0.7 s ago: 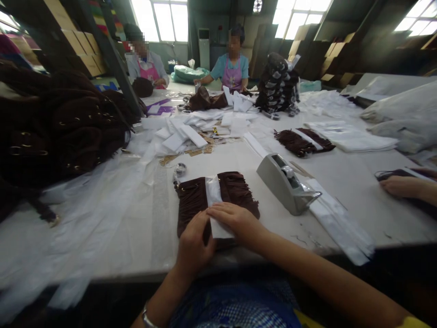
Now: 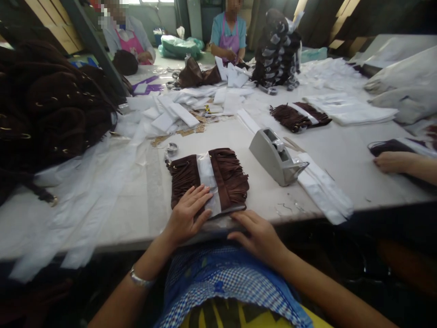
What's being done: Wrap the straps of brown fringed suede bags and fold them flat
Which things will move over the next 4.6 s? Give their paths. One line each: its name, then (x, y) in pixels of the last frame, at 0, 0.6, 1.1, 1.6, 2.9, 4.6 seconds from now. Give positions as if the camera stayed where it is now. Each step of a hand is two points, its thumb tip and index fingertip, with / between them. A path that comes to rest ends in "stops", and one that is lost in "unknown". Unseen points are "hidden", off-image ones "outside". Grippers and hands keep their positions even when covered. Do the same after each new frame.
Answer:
left hand: (208, 211)/(214, 194) (207, 215)/(215, 198) (204, 216)/(219, 205) (206, 216)/(217, 203) (205, 213)/(206, 205) (214, 201)/(213, 178)
right hand: (229, 234)/(230, 218) (228, 232)/(218, 226) (227, 247)/(222, 247) (231, 268)/(225, 267) (207, 171)/(208, 171) (301, 154)/(294, 159)

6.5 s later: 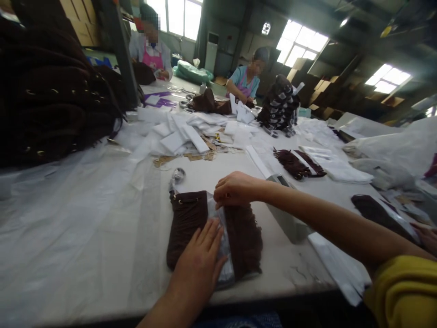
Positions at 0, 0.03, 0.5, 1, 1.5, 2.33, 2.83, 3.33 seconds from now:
brown fringed suede bag: (214, 237) (215, 236) (214, 236) (217, 234) (226, 245) (223, 241) (221, 241) (220, 237)
white wrapping strip: (220, 232) (220, 231) (218, 230) (216, 224) (220, 239) (216, 240) stops
left hand: (222, 251)/(224, 230) (222, 251)/(224, 229) (221, 251)/(224, 229) (223, 271)/(231, 250) (194, 261)/(207, 252) (192, 265)/(199, 258) (170, 242)/(173, 244) (157, 219)/(168, 223)
right hand: (218, 206)/(220, 207) (217, 206)/(218, 205) (217, 184)/(218, 179) (223, 196)/(214, 186) (230, 268)/(217, 251) (265, 246)/(263, 240) (263, 236)/(260, 234) (250, 219)/(242, 216)

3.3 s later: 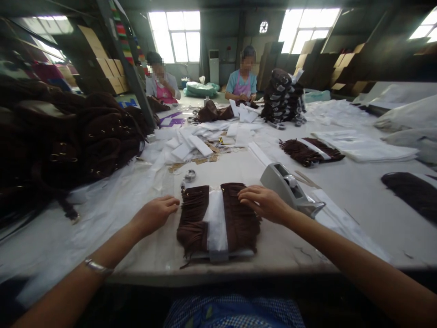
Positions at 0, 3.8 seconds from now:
left hand: (170, 208)/(179, 212) (22, 137)/(7, 137)

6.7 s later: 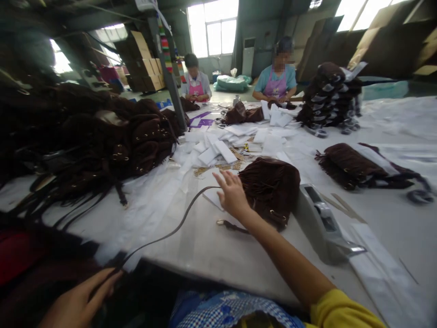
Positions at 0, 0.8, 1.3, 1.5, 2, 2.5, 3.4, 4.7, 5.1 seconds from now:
long clear plastic sleeve: hidden hidden hidden (168, 194) (171, 194) (189, 225) (158, 243) hidden (117, 279)
left hand: (123, 274)/(126, 271) (172, 254)/(173, 254) (169, 229)/(171, 232) (162, 211)/(169, 202) (159, 208)/(166, 205) (201, 253)/(206, 250) (167, 280)/(170, 284) unknown
right hand: (214, 193)/(209, 178) (190, 244)/(181, 241) (187, 232)/(187, 236) (200, 210)/(199, 216) (203, 205)/(200, 211) (204, 213)/(205, 223) (203, 209)/(198, 211) (193, 232)/(189, 232) (187, 248)/(187, 254)

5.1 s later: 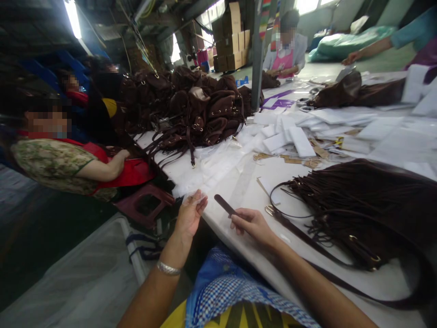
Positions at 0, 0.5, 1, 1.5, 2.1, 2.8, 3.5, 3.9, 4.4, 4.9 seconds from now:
brown fringed suede bag: (372, 205) (383, 209) (380, 210) (370, 208) (374, 208) (375, 209) (373, 209) (355, 213) (315, 213) (334, 220)
long clear plastic sleeve: (183, 210) (180, 226) (182, 222) (179, 221) (179, 222) (179, 222) (175, 222) (163, 225) (153, 227) (169, 228)
left hand: (202, 192)/(199, 194) (221, 202)/(217, 198) (211, 196)/(207, 197) (208, 195)/(205, 196) (210, 196)/(207, 196) (206, 195)/(204, 196) (206, 202)/(203, 202) (192, 203)/(190, 202) (208, 221)/(210, 216) (192, 202)/(193, 195)
right hand: (232, 217)/(230, 221) (231, 212)/(229, 210) (235, 210)/(232, 217) (232, 215)/(232, 227) (231, 218)/(231, 229) (232, 216)/(232, 227) (234, 225)/(228, 221) (228, 220)/(217, 209) (215, 217)/(209, 196) (235, 218)/(225, 204)

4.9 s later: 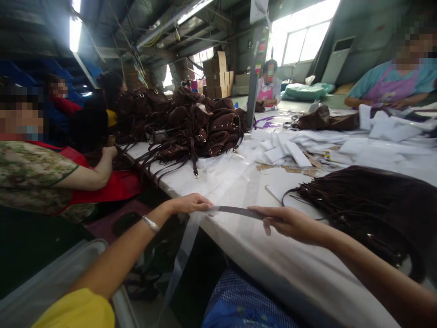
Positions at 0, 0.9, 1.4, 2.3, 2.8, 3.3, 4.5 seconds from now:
brown fringed suede bag: (376, 208) (412, 227) outside (432, 233) outside (420, 231) (405, 214)
long clear plastic sleeve: (186, 241) (209, 240) (194, 260) (184, 251) (223, 252) (231, 235) (218, 226)
left hand: (211, 208)/(211, 201) (271, 191)/(264, 191) (358, 191)/(333, 178) (281, 217)/(258, 224) (284, 215)/(263, 222) (277, 208)/(258, 216) (244, 206)/(232, 218)
right hand: (265, 221)/(248, 208) (356, 172)/(352, 182) (336, 188)/(371, 206) (321, 225)/(332, 239) (313, 228)/(322, 235) (307, 227)/(309, 228) (275, 219)/(271, 216)

